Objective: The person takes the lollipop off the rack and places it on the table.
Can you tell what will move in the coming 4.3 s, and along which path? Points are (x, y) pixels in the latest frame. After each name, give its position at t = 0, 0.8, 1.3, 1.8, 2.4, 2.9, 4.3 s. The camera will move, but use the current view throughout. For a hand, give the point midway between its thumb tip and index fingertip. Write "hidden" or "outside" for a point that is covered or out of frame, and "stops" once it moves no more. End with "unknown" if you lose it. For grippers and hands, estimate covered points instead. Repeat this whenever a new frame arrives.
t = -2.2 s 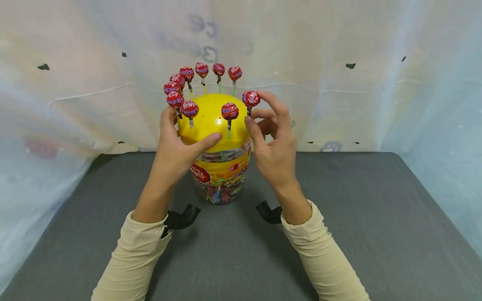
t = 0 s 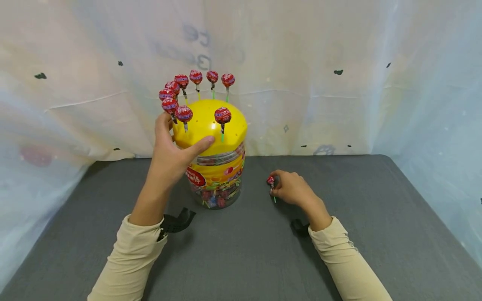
right hand: (267, 185) (267, 185) (265, 172) (253, 150) (215, 123) (214, 119) (217, 120)

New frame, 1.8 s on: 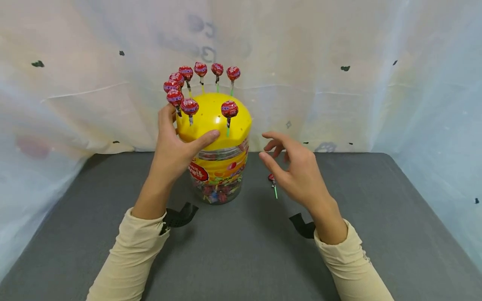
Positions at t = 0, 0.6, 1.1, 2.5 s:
left hand: (196, 115) (195, 117) (195, 115) (189, 123)
right hand: (258, 146) (221, 118) (220, 114) (223, 114)

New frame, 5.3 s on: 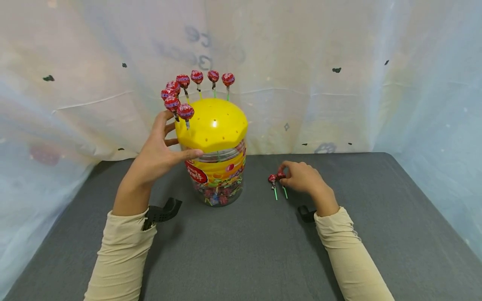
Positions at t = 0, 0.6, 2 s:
right hand: (277, 178) (280, 179) (250, 155)

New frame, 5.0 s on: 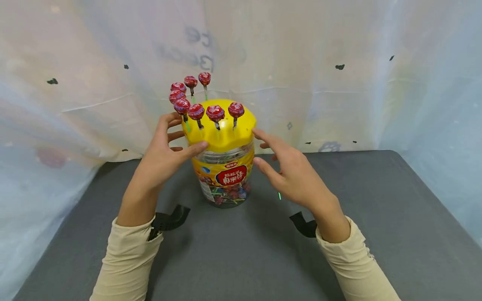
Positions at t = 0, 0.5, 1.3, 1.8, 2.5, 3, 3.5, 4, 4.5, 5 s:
red lollipop with yellow stick: (236, 113) (234, 116) (247, 107) (267, 142) (294, 164) (296, 176) (296, 176) (299, 177) stops
right hand: (249, 146) (235, 115) (237, 108) (258, 143) (289, 168) (291, 178) (292, 178) (294, 178) (297, 180) (295, 163)

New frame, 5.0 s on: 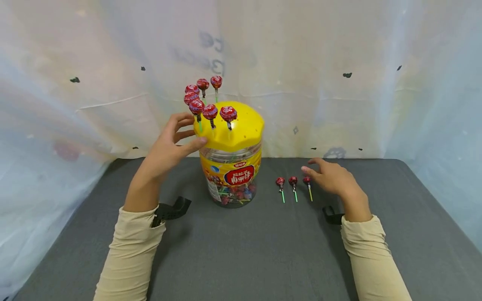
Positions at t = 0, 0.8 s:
right hand: (300, 165) (252, 146)

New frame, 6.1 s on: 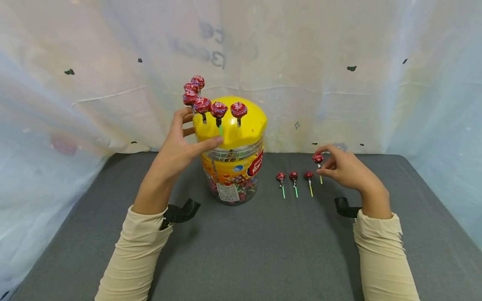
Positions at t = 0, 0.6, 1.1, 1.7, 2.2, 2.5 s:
red lollipop with yellow stick: (318, 161) (323, 175) (322, 177) (323, 178) hidden hidden
right hand: (314, 164) (319, 177) (318, 180) (319, 177) (283, 155) (260, 161)

